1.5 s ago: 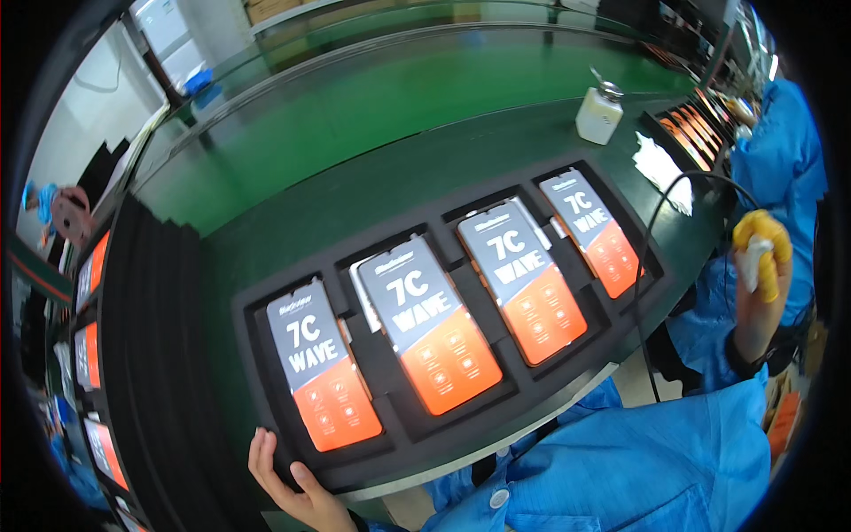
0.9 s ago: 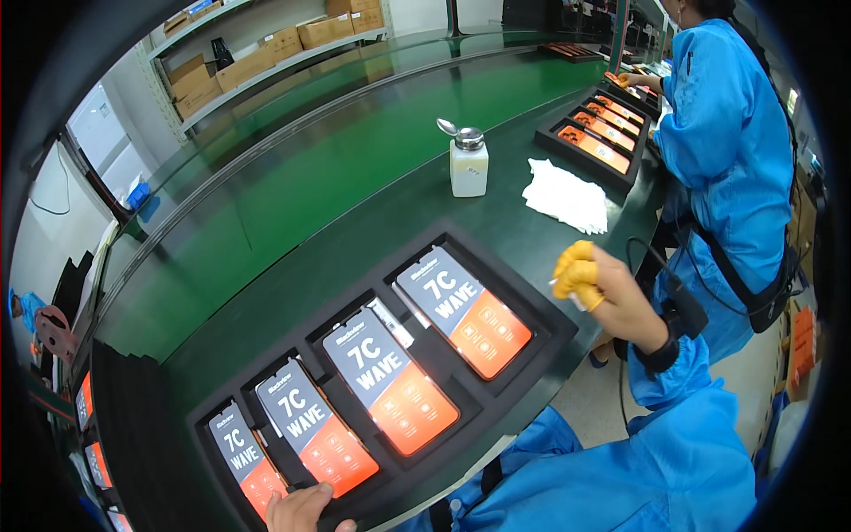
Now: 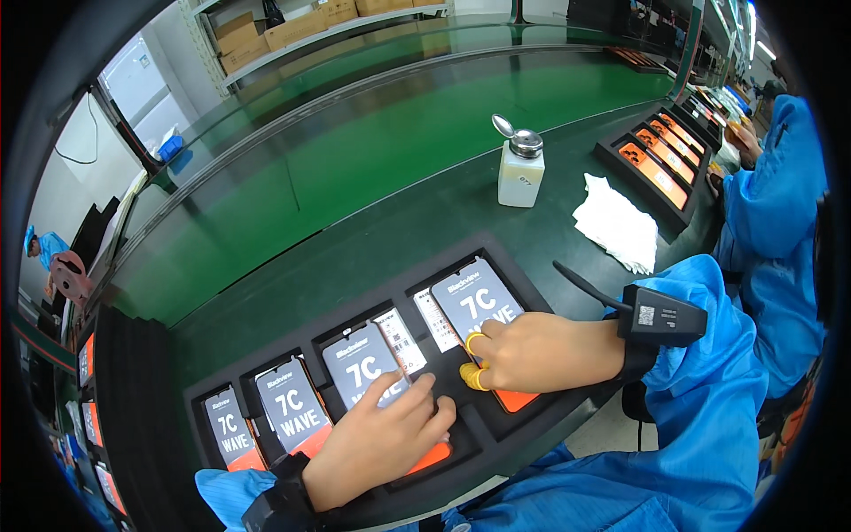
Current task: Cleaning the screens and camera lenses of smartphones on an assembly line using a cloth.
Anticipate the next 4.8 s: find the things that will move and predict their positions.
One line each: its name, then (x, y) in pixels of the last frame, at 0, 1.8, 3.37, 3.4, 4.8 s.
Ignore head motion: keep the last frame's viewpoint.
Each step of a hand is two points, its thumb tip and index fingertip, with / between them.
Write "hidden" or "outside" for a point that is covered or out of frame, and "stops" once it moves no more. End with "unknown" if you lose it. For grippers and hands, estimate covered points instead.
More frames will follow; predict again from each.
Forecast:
orange smartphone: (487, 326) (534, 302) (531, 272) (531, 272) (501, 297)
orange smartphone: (383, 392) (377, 394) (394, 356) (394, 356) (402, 360)
left hand: (443, 433)/(438, 404) (419, 412)/(332, 365) (426, 369)/(383, 317) (425, 369)/(383, 317) (437, 373)/(388, 315)
right hand: (498, 373)/(477, 366) (559, 323)/(559, 284) (553, 270)/(551, 246) (554, 269)/(552, 245) (524, 321)/(508, 305)

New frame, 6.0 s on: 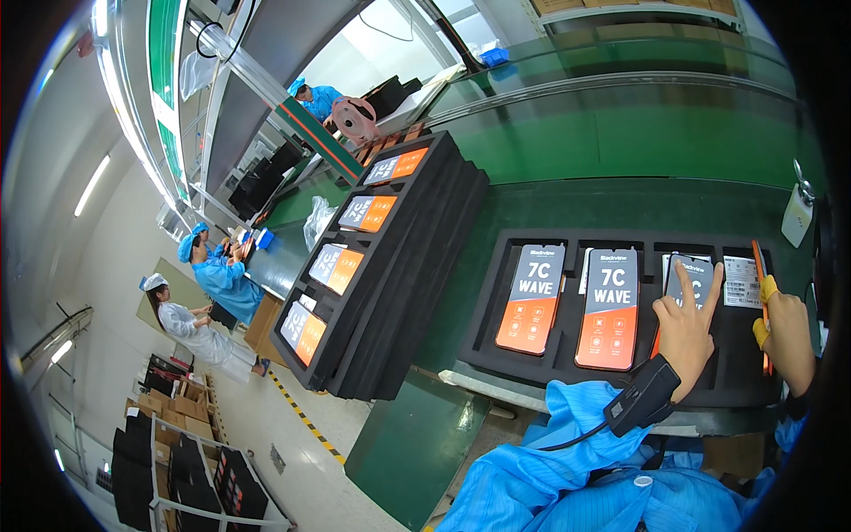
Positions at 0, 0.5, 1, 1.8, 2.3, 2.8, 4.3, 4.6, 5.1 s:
orange smartphone: (762, 306) (766, 306) (771, 307) (776, 276) (752, 274) (746, 271) (745, 283) (743, 291) (743, 291)
orange smartphone: (685, 303) (684, 304) (684, 305) (680, 313) (678, 313) (678, 312) (694, 272) (703, 260) (678, 281)
small white wiping cloth: hidden hidden hidden hidden hidden hidden (771, 301) (742, 250) (719, 233)
right hand: (766, 331)/(772, 310) (774, 329)/(780, 304) (782, 323)/(786, 290) (795, 273)/(801, 245) (770, 268)/(777, 252) (765, 270)/(770, 256) (755, 304)/(756, 279) (729, 234)/(719, 197) (693, 216)/(684, 221)

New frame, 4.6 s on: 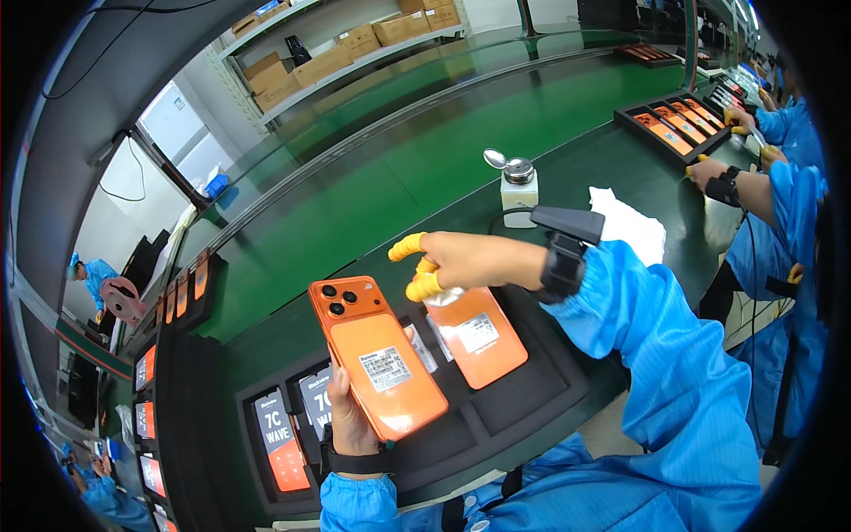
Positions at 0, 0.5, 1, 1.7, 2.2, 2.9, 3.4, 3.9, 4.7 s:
orange smartphone: (378, 356) (382, 373) (403, 350) (394, 358) (393, 367) stops
orange smartphone: (319, 406) (319, 406) (319, 406) (333, 424) (317, 427) (300, 430) (325, 381) (346, 379) (318, 401)
small white wiping cloth: (445, 295) (409, 298) (419, 288) (383, 333) (368, 354) (330, 368) (351, 315) (361, 309) (348, 326)
left hand: (340, 369)/(368, 316) (338, 362)/(366, 332) (372, 428)/(298, 398) (368, 421)/(295, 390) (342, 430)/(255, 386) (276, 456)/(241, 405) outside unknown
right hand: (412, 299)/(398, 260) (364, 308)/(366, 310) (388, 300)/(392, 298) (366, 354)/(361, 331) (351, 373)/(316, 338) (290, 385)/(298, 378) (319, 326)/(327, 325) (329, 328)/(341, 325) (316, 330)/(319, 311)

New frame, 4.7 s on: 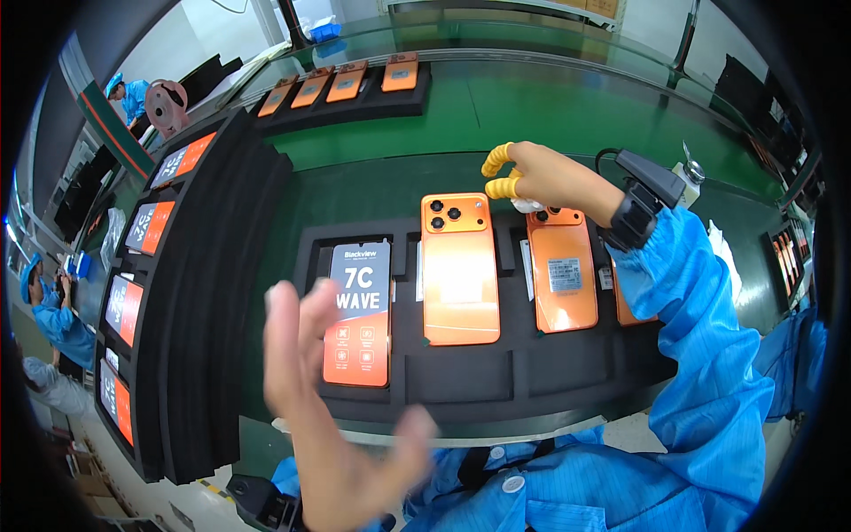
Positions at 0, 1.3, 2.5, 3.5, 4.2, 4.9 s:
orange smartphone: (358, 313) (339, 285) (363, 270) stops
small white wiping cloth: (528, 205) (417, 217) (441, 206) (424, 205) hidden hidden
left hand: (433, 409)/(280, 295) (297, 300)/(343, 259) (347, 352)/(311, 305) (336, 377)/(318, 337) (332, 357)/(323, 332) (330, 356)/(321, 328)
right hand: (493, 191)/(495, 175) (357, 220)/(363, 225) (409, 217)/(411, 196) (402, 218)/(399, 210) (463, 294)/(452, 280) (728, 246)/(736, 186)

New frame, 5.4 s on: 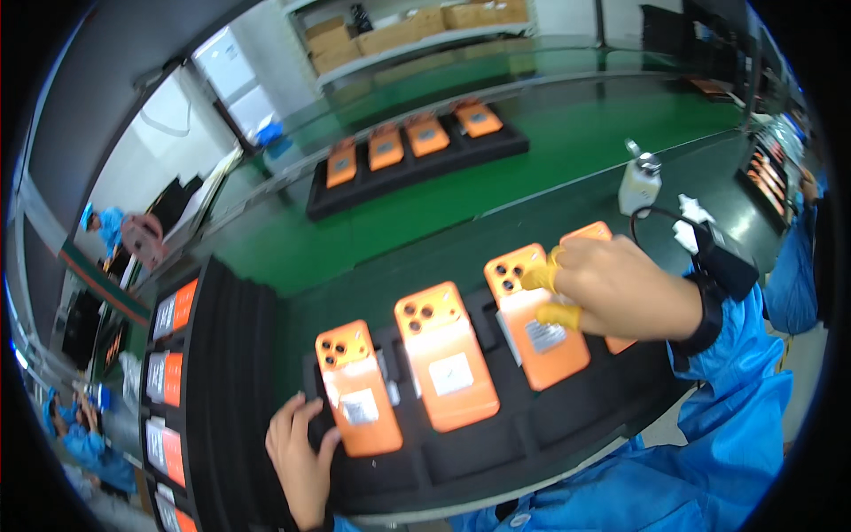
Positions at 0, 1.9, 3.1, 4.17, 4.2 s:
left hand: (339, 437)/(320, 411) (346, 468)/(340, 458) (360, 444)/(307, 427) (403, 427)/(316, 414) (404, 427)/(316, 414)
right hand: (547, 317)/(546, 286) (426, 409)/(404, 391) (357, 428)/(360, 420) (356, 409)/(359, 399) (355, 409)/(358, 400)

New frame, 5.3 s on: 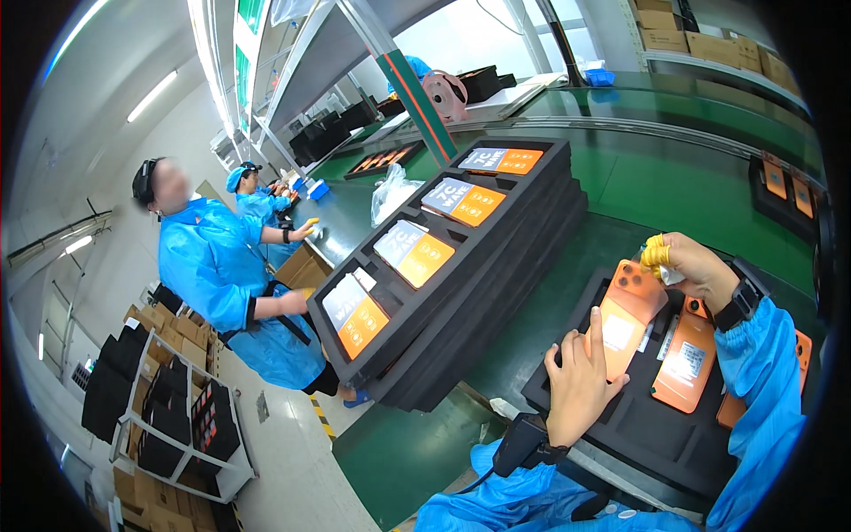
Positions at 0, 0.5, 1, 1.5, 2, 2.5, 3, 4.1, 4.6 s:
clear protective film: (638, 295) (646, 292) (647, 230) (670, 208) (793, 205) hidden hidden hidden hidden
small white wiping cloth: (669, 274) (677, 264) (678, 220) (709, 191) hidden hidden hidden hidden hidden
left hand: (623, 374)/(592, 310) (622, 378)/(593, 315) (610, 379)/(588, 313) (603, 383)/(582, 315) (609, 384)/(596, 313) (601, 370)/(585, 316) (588, 360)/(582, 313) unknown
right hand: (644, 258)/(643, 262) (650, 248)/(652, 252) (656, 200)/(656, 210) (689, 157)/(685, 170) unknown

